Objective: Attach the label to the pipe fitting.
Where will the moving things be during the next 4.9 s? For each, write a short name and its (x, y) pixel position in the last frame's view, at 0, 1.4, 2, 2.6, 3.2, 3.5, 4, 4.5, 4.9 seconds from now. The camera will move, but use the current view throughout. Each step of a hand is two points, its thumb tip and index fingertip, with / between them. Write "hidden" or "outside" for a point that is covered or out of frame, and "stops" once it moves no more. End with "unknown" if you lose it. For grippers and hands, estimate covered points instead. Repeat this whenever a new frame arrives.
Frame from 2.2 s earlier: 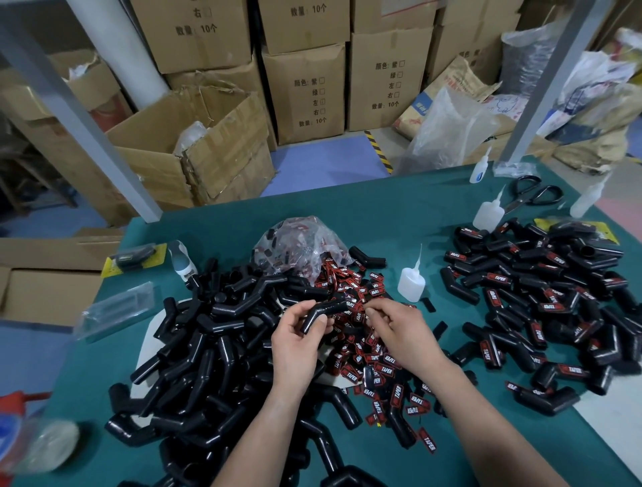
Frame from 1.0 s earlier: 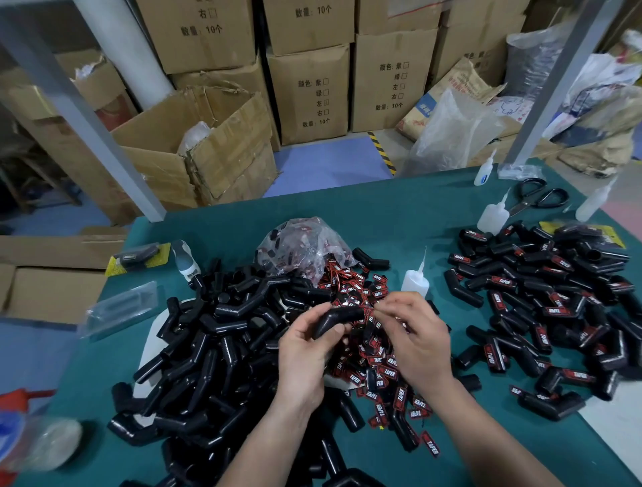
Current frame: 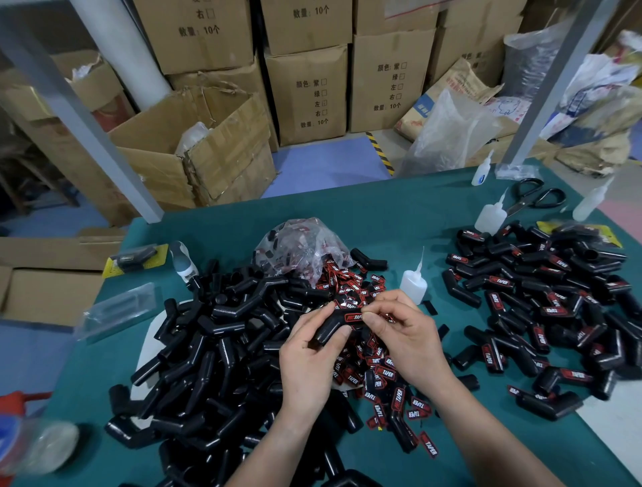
left hand: (347, 327)/(333, 301) (340, 321)/(324, 301) (347, 328)/(330, 309) (350, 328)/(338, 312) (343, 330)/(336, 317) stops
right hand: (363, 316)/(361, 311) (387, 298)/(378, 290) (355, 326)/(357, 304) (356, 328)/(356, 309) (356, 326)/(354, 310) (356, 326)/(354, 312) (355, 330)/(354, 315) stops

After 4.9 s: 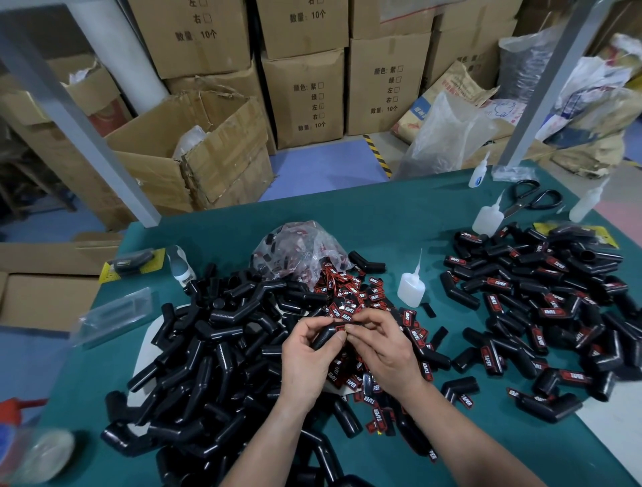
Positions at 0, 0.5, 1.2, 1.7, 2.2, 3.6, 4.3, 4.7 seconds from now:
black angled pipe fitting: (332, 329) (333, 329) (332, 331) (332, 333) (335, 339) (334, 339) (334, 345) (333, 345)
small red and black label: (342, 326) (344, 329) (346, 333) (348, 333) (349, 333) (346, 334) (349, 337) (350, 338)
left hand: (340, 336)/(332, 321) (344, 332)/(334, 318) (338, 332)/(331, 324) (342, 334)/(341, 321) (345, 337)/(349, 324) (346, 341)/(343, 322) (346, 341)/(349, 329) (345, 340)/(346, 324)

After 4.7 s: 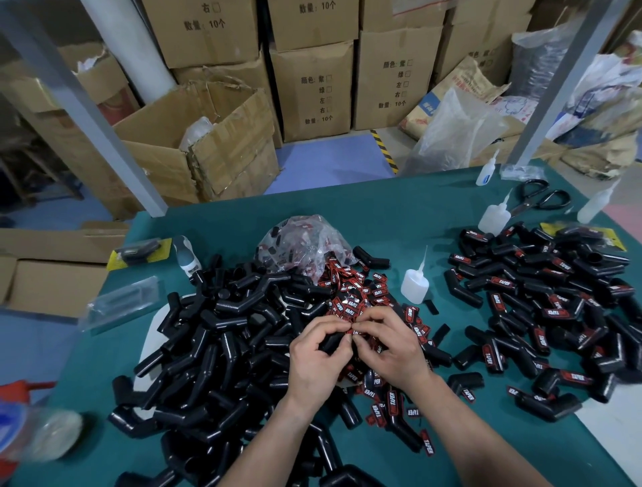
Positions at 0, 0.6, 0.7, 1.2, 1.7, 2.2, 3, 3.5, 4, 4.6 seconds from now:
black angled pipe fitting: (336, 338) (335, 333) (335, 333) (337, 333) (336, 321) (337, 312) (345, 308) (358, 311) (354, 333) (357, 339)
left hand: (348, 334)/(350, 319) (341, 332)/(343, 322) (342, 332)/(344, 322) (347, 331)/(348, 313) (349, 330)/(322, 300) (343, 324)/(328, 298) (344, 324)/(335, 314) (353, 336)/(346, 315) (349, 335)/(347, 316) (350, 338)/(352, 328)
right hand: (356, 330)/(356, 320) (362, 326)/(357, 317) (362, 326)/(357, 317) (356, 329)/(353, 320) (357, 327)/(358, 320) (354, 322)/(349, 315) (353, 324)/(355, 300) (353, 324)/(365, 292) (358, 331)/(354, 319) (357, 341)/(354, 322)

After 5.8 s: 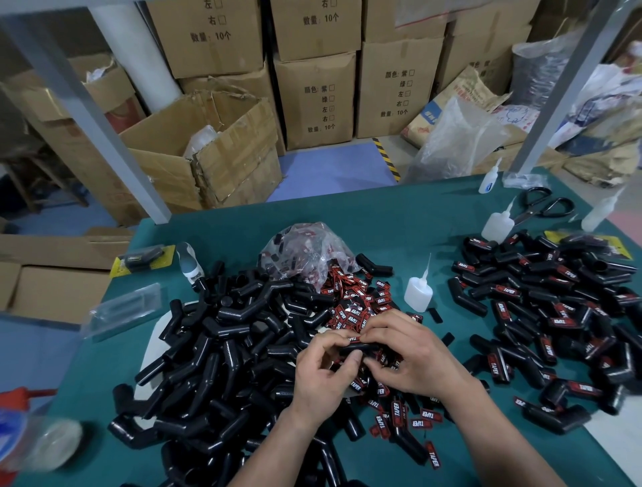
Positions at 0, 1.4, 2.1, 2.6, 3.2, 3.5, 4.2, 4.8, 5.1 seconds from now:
black angled pipe fitting: (361, 347) (357, 349) (351, 318) (346, 331) (353, 336) (351, 337) (346, 344) stops
left hand: (354, 347)/(346, 335) (355, 347)/(354, 332) (347, 339)/(352, 328) (344, 337)/(342, 318) (346, 338)/(350, 323) (346, 337)/(348, 325) (349, 342)/(349, 331) (349, 342)/(349, 331) (349, 343)/(346, 327)
right hand: (365, 354)/(364, 336) (362, 346)/(362, 335) (357, 331)/(357, 307) (357, 335)/(354, 320) (360, 342)/(355, 317) (360, 346)/(358, 319) (364, 347)/(360, 327) stops

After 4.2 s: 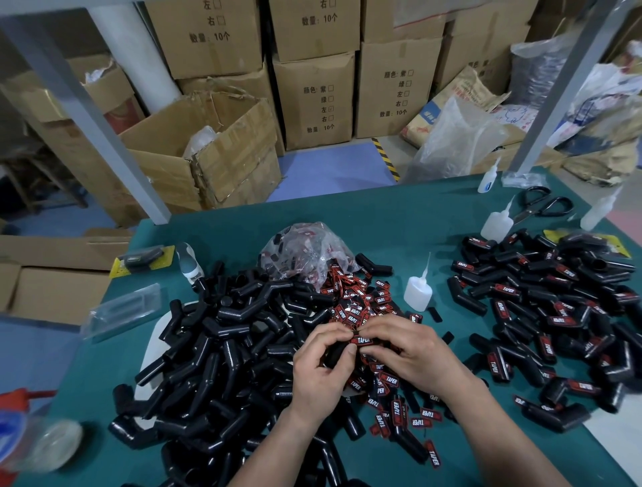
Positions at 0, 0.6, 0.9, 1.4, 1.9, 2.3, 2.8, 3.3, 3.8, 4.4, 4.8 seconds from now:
black angled pipe fitting: (346, 343) (346, 344) (345, 341) (346, 344) (347, 345) (345, 339) (341, 339) (345, 338) (335, 334) (365, 337) (415, 385)
left hand: (349, 342)/(349, 331) (349, 342)/(349, 331) (349, 342)/(346, 326) (348, 343)/(348, 331) (350, 344)/(350, 332) (348, 341)/(341, 315) (343, 343)/(338, 322) (337, 339)/(335, 323) (332, 334)/(330, 321) (316, 318)/(318, 308) (308, 346)/(318, 319)
right hand: (364, 346)/(360, 327) (362, 346)/(360, 327) (362, 345)/(360, 327) (362, 347)/(359, 327) (364, 342)/(361, 326) (361, 342)/(355, 331) (356, 342)/(350, 330) (353, 342)/(351, 325) (359, 336)/(358, 323) (375, 327)/(377, 298) (394, 358)/(409, 353)

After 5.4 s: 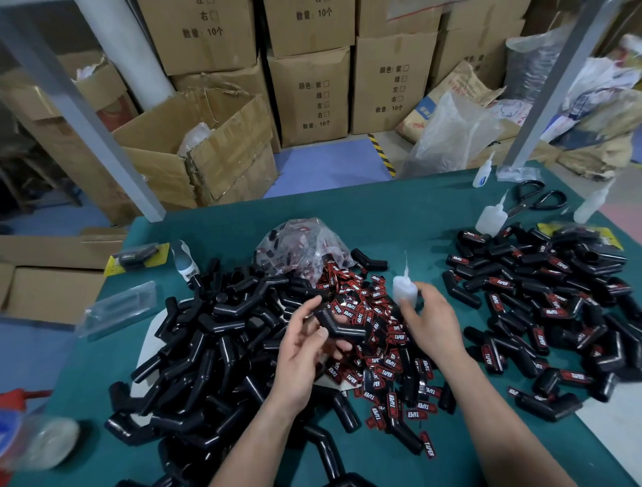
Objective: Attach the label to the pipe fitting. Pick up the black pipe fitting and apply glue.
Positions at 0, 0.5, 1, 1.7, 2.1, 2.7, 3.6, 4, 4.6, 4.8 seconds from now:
black angled pipe fitting: (338, 328) (324, 334) (320, 326) (332, 330) stops
white glue bottle with long nozzle: (405, 291) (401, 316) (422, 285) (428, 307) (427, 308) (428, 307) (425, 309) stops
left hand: (324, 329)/(318, 298) (327, 341)/(325, 339) (329, 330)/(317, 311) (332, 334)/(317, 314) (333, 339)/(319, 317) stops
right hand: (401, 299)/(408, 292) (397, 321)/(398, 313) (421, 287)/(421, 277) (429, 309)/(434, 297) (424, 310)/(429, 302) (426, 308)/(433, 302) (431, 303)/(431, 296) (424, 306)/(433, 297) (430, 307)/(435, 293) (431, 308)/(434, 298)

